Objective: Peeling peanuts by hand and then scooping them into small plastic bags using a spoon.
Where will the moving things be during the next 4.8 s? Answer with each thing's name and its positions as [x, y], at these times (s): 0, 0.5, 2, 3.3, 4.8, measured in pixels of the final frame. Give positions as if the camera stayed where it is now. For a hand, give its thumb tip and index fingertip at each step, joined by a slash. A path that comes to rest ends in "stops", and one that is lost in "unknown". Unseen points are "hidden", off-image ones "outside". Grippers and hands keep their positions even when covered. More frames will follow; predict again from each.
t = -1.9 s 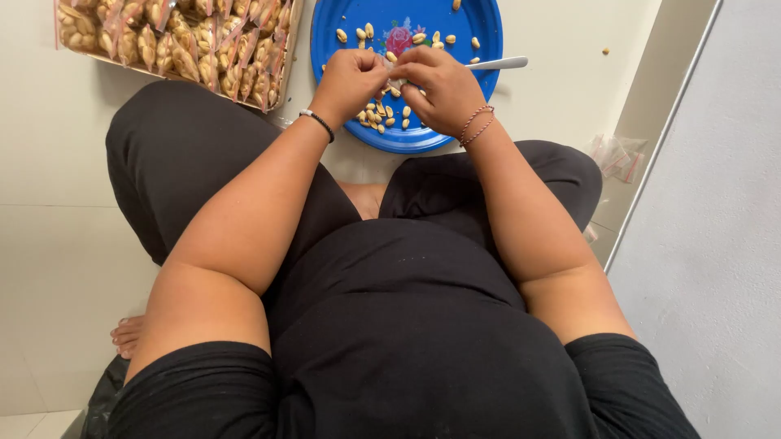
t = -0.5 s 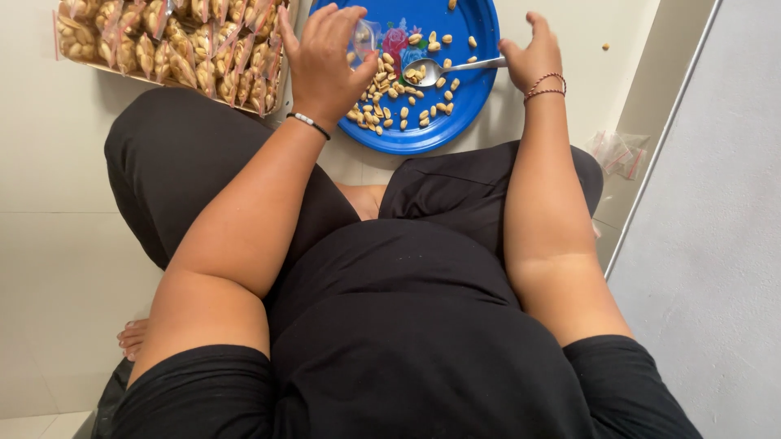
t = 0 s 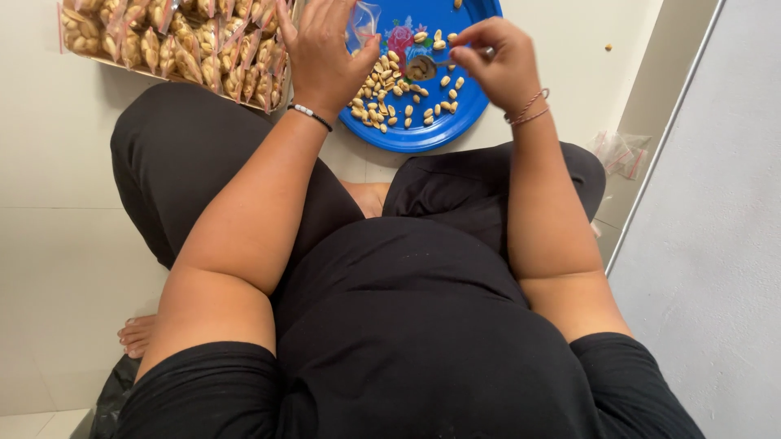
metal spoon: [447, 62] [461, 87] [417, 68] [453, 43] [450, 53]
small clear plastic zip bag: [362, 24] [360, 22] [359, 23] [384, 53] [389, 62]
left hand: [371, 33]/outside [372, 27]/outside [372, 30]/outside [394, 72]/[386, 34] [396, 74]/[392, 40]
right hand: [453, 49]/[457, 43] [491, 24]/[478, 67] [441, 38]/[421, 60] [496, 22]/[462, 38] [459, 62]/[453, 60]

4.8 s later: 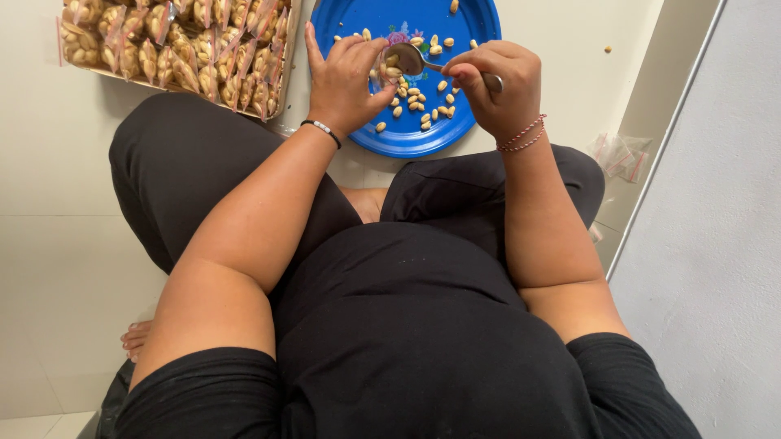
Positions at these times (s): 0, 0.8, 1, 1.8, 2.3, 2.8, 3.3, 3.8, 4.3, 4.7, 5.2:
metal spoon: [438, 67] [501, 55] [515, 69] [445, 50] [434, 62] [473, 40] [440, 69] [444, 70] [439, 71] [452, 63] [466, 65]
small clear plastic zip bag: [386, 69] [379, 61] [374, 53] [370, 36] [367, 35] [378, 57] [386, 64] [387, 66] [386, 67] [383, 66] [370, 53]
left hand: [393, 81]/[388, 48] [388, 71]/[380, 45] [384, 60]/[380, 31] [384, 52]/[371, 6] [380, 50]/[365, 4] [388, 73]/[382, 33] [390, 78]/[388, 43] [395, 77]/[390, 46] [396, 75]/[392, 47] [398, 76]/[391, 54] [393, 54]/[374, 22]
right hand: [452, 71]/[447, 69] [548, 23]/[517, 44] [548, 10]/[522, 56] [480, 32]/[459, 46] [477, 27]/[451, 52] [546, 13]/[499, 28] [455, 85]/[451, 76] [460, 92]/[458, 77] [453, 102]/[452, 88] [495, 58]/[471, 61] [506, 20]/[481, 53]

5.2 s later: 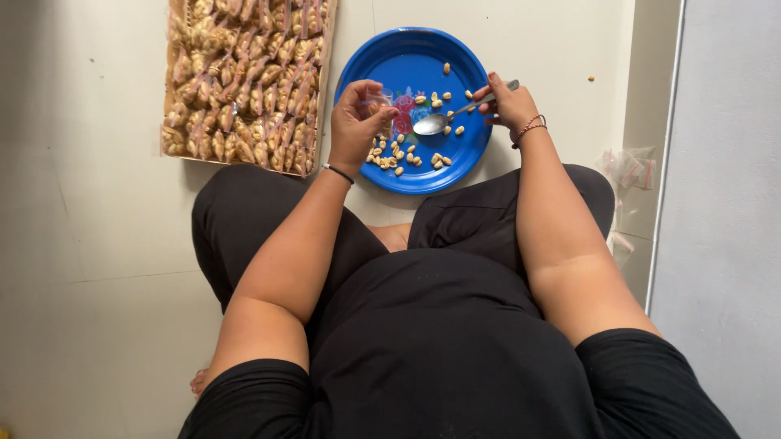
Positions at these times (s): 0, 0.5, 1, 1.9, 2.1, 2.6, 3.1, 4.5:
small clear plastic zip bag: [379, 112] [378, 112] [385, 113] [405, 113] [406, 113] [409, 114] [410, 120] hidden
left hand: [398, 110]/[380, 89] [387, 102]/[381, 76] [394, 104]/[384, 79] [401, 111]/[401, 107] [404, 111]/[405, 108] [409, 115]/[409, 113] [409, 119]/[413, 116] [222, 44]/[208, 56]
right hand: [489, 70]/[474, 99] [489, 96]/[493, 100] [424, 105]/[420, 96] [417, 109]/[420, 105] [419, 108]/[422, 111] [414, 112]/[416, 112] [414, 115]/[428, 121] [420, 125]/[419, 128]

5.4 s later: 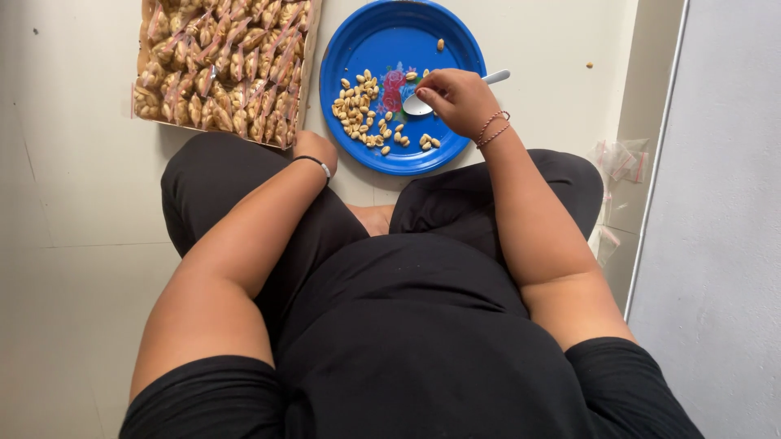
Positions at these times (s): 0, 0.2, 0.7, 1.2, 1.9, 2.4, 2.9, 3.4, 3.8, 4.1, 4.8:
metal spoon: [461, 89] [461, 89] [461, 89] [461, 89] [461, 89] [461, 89] [459, 92] [435, 65] [412, 84] [421, 104] [443, 65]
small clear plastic zip bag: hidden hidden [393, 118] [383, 109] [379, 109] [383, 110] [347, 82] [341, 73] [341, 72] [344, 74] [367, 94]
left hand: [319, 159]/[317, 170] [318, 144]/[324, 157] [385, 97]/[374, 107] [383, 107]/[383, 100] [371, 107]/[379, 103] [389, 131]/[398, 93] [362, 101]/[352, 67] [359, 93]/[347, 60] [362, 92]/[347, 58] [360, 94]/[348, 58] [381, 109]/[368, 85]
right hand: [419, 90]/[420, 93] [418, 92]/[417, 94] [399, 96]/[402, 98] [375, 108]/[391, 108] [395, 116]/[382, 112] [390, 117]/[392, 120] [492, 72]/[504, 70] [476, 42]/[461, 51] [439, 69]/[426, 74] [444, 77]/[430, 91] [496, 29]/[471, 44]

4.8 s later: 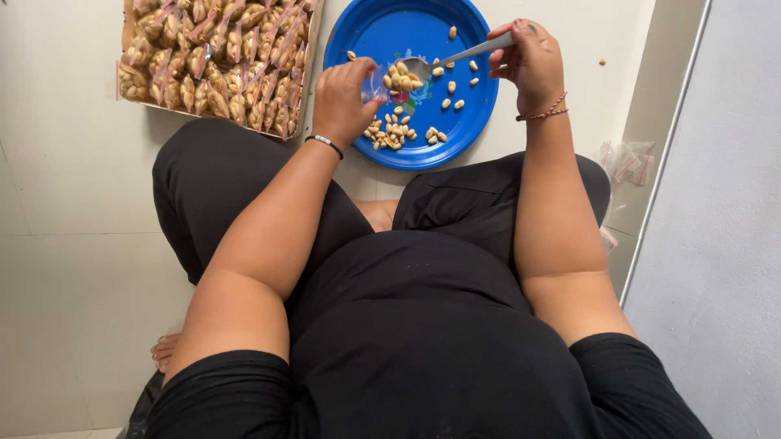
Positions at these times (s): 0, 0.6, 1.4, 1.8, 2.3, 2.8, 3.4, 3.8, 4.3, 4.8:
metal spoon: [456, 57] [433, 76] [503, 87] [440, 101] [423, 98] [470, 53] [427, 73] [424, 79] [450, 70] [436, 80]
small clear plastic zip bag: [375, 85] [392, 96] [389, 94] [377, 77] [368, 67] [375, 80] [380, 87] [375, 90] [362, 70] [360, 69]
left hand: [387, 100]/[375, 74] [398, 113]/[392, 87] [402, 113]/[394, 85] [394, 91]/[382, 60] [390, 84]/[374, 47] [387, 95]/[376, 68] [387, 101]/[380, 74] [393, 99]/[385, 75] [379, 84]/[366, 53] [376, 83]/[363, 52]
right hand: [517, 23]/[489, 37] [456, 54]/[449, 62] [535, 45]/[521, 65] [468, 62]/[457, 76] [457, 65]/[441, 79] [537, 22]/[506, 32] [445, 77]/[441, 73] [440, 79]/[435, 75] [478, 44]/[468, 54] [480, 45]/[462, 60]

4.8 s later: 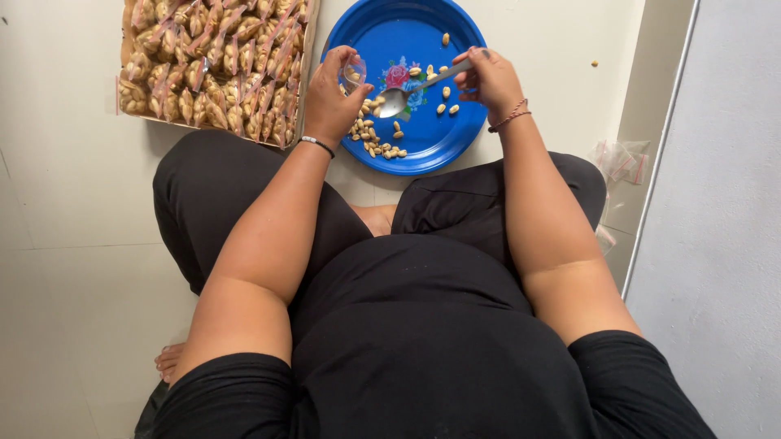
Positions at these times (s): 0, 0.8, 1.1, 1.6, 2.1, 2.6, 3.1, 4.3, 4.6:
metal spoon: [427, 83] [419, 75] [415, 76] [465, 80] [466, 87] stops
small clear plastic zip bag: [353, 74] [365, 88] [362, 89] [372, 95] [378, 106] [395, 112] [396, 111] hidden hidden
left hand: [370, 88]/[355, 57] [379, 99]/[370, 73] [370, 97]/[366, 69] [374, 85]/[379, 71] [379, 87]/[389, 89] [398, 99]/[394, 100] [395, 99]/[396, 102] outside [292, 5]/[291, 9]
right hand: [471, 48]/[454, 62] [446, 75]/[435, 70] [447, 71]/[436, 69] [511, 50]/[494, 63] [513, 51]/[525, 41] [407, 102]/[407, 104] [404, 101]/[407, 103] [421, 97]/[417, 94] [487, 46]/[482, 41]

